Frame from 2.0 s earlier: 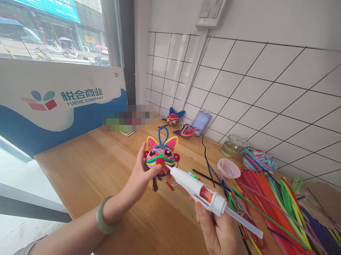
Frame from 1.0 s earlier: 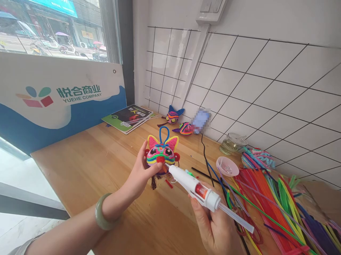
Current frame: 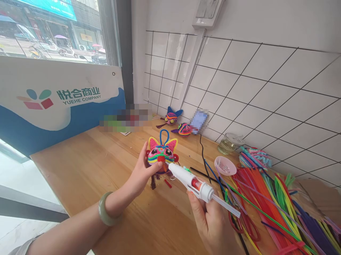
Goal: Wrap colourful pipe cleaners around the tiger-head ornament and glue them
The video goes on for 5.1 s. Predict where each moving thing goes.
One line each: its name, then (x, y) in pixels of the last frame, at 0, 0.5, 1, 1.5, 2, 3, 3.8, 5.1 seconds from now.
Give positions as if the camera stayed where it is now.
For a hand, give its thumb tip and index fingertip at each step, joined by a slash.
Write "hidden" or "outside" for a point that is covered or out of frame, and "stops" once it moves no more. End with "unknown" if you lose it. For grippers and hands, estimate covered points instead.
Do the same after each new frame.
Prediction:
colourful tiger-head ornament: (161, 155) (162, 155) (161, 155) (160, 153) (156, 151) (157, 152) (161, 154) (174, 166)
white hot glue gun: (191, 182) (192, 182) (192, 182) (202, 174) (179, 196) (172, 199) stops
light purple pipe cleaner: hidden hidden hidden hidden hidden hidden (220, 173) (184, 181)
left hand: (161, 160)/(147, 142) (162, 160)/(147, 142) (162, 160)/(148, 143) (160, 155)/(147, 143) (157, 152)/(145, 141) (158, 152)/(144, 141) (160, 154)/(147, 141) (171, 173)/(163, 146)
right hand: (190, 195)/(191, 180) (190, 195)/(190, 178) (190, 195)/(191, 179) (207, 182)/(199, 180) (181, 191)/(178, 197) (235, 197)/(234, 202) (218, 176)/(214, 169) (188, 186)/(184, 185)

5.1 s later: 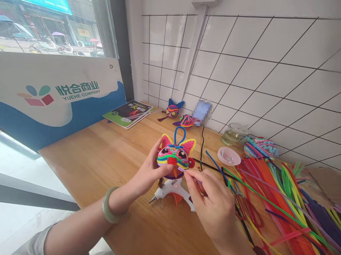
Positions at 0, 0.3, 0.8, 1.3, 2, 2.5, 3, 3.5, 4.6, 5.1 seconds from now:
light purple pipe cleaner: (184, 171) (185, 173) (187, 173) (186, 174) (183, 174) (180, 170) (177, 168) (176, 166) stops
left hand: (172, 163)/(164, 138) (174, 166)/(165, 138) (176, 166)/(165, 139) (175, 165)/(166, 140) (177, 165)/(165, 140) (172, 158)/(164, 139) stops
right hand: (189, 175)/(185, 175) (189, 176)/(185, 179) (187, 175)/(184, 178) (187, 175)/(183, 178) (185, 175)/(180, 178) (186, 175)/(181, 174) (187, 176)/(178, 171) (190, 175)/(178, 169) (189, 175)/(178, 167) (188, 174)/(180, 165)

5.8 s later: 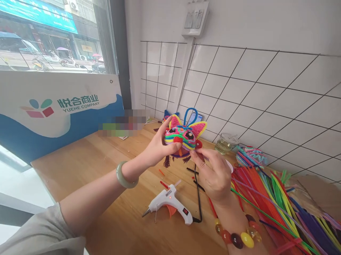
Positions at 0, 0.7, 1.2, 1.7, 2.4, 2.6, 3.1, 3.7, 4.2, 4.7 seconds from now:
light purple pipe cleaner: (189, 149) (194, 151) (194, 151) (194, 151) (194, 147) (195, 147) (191, 147) (190, 146) (192, 148) (196, 152)
left hand: (182, 142)/(173, 115) (189, 144)/(180, 115) (190, 146)/(180, 115) (188, 145)/(179, 119) (186, 139)/(179, 126) (186, 139)/(180, 129) (187, 141)/(180, 129) (187, 139)/(177, 130) (188, 142)/(177, 129) (186, 139)/(176, 128)
right hand: (197, 157)/(190, 151) (200, 161)/(193, 153) (201, 160)/(195, 153) (201, 161)/(194, 152) (200, 160)/(194, 145) (199, 159)/(195, 147) (199, 159)/(192, 148) (198, 160)/(190, 149) (199, 160)/(189, 148) (201, 157)/(199, 153)

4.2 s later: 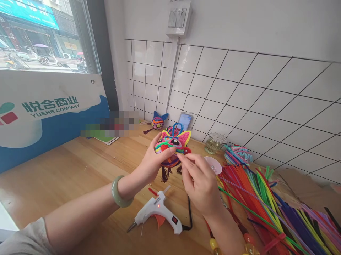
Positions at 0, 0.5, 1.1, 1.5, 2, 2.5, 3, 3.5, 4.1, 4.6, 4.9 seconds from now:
colourful tiger-head ornament: (170, 147) (170, 145) (168, 146) (168, 145) (157, 137) (157, 137) (156, 136) (160, 140) (168, 150) (170, 157) (171, 158)
light purple pipe cleaner: (178, 153) (183, 157) (189, 161) (191, 158) (179, 142) (180, 140) (180, 137) (187, 137) (196, 151) (202, 160) (203, 159)
red-handled scissors: hidden hidden hidden (227, 218) (227, 218) (227, 218) (225, 206) (195, 183) (176, 171) stops
left hand: (175, 147)/(165, 133) (172, 144)/(163, 131) (171, 143)/(164, 129) (170, 140)/(172, 138) (158, 127)/(161, 129) unknown
right hand: (186, 165)/(175, 154) (188, 162)/(187, 158) (199, 169)/(193, 165) (215, 159)/(213, 151) (204, 189)/(192, 188) (223, 194)/(225, 195) (236, 218)/(227, 201) (203, 184)/(198, 169) (178, 170)/(183, 158) (174, 170)/(181, 158) (174, 170)/(181, 159)

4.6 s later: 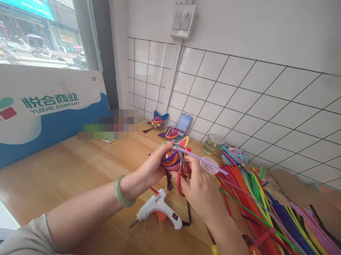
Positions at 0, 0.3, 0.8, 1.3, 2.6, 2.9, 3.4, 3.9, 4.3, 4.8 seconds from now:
colourful tiger-head ornament: (172, 157) (172, 157) (172, 157) (172, 157) (173, 154) (172, 150) (178, 155) (182, 157) stops
light purple pipe cleaner: (201, 159) (202, 159) (201, 158) (201, 158) hidden (195, 176) hidden hidden hidden hidden
red-handled scissors: (182, 172) (182, 171) (181, 170) (180, 169) (194, 166) (208, 197) (200, 204) stops
left hand: (172, 144)/(177, 149) (172, 145)/(178, 150) (173, 145)/(177, 151) (173, 145)/(176, 150) (171, 143)/(177, 146) (169, 139)/(176, 142) (181, 149)/(182, 143) (185, 157)/(178, 140) (186, 158)/(179, 137) (180, 152)/(183, 141)
right hand: (176, 169)/(182, 158) (177, 168)/(182, 158) (177, 169)/(181, 154) (176, 169)/(181, 152) (189, 164)/(191, 148) (205, 193)/(203, 194) (197, 170)/(197, 175) (192, 168)/(194, 176) (192, 168)/(196, 179) (194, 166)/(198, 176)

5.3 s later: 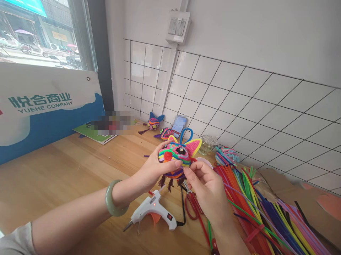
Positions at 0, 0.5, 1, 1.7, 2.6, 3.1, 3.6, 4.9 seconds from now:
colourful tiger-head ornament: (176, 157) (177, 157) (177, 157) (177, 156) (160, 137) (152, 131) (154, 132) (173, 151)
white hot glue gun: (151, 205) (151, 205) (151, 205) (151, 205) (151, 205) (151, 205) (149, 205) (158, 200)
left hand: (183, 161)/(175, 142) (181, 162)/(166, 135) (182, 163)/(172, 138) (180, 157)/(176, 141) (166, 137)/(157, 125) (156, 130)/(151, 120) (157, 130)/(154, 122) (177, 160)/(170, 136)
right hand: (185, 166)/(189, 176) (186, 166)/(188, 173) (185, 166)/(187, 174) (184, 166)/(187, 174) (172, 181)/(175, 187) (167, 219)/(170, 214) (161, 225)/(163, 219) (182, 171)/(178, 173)

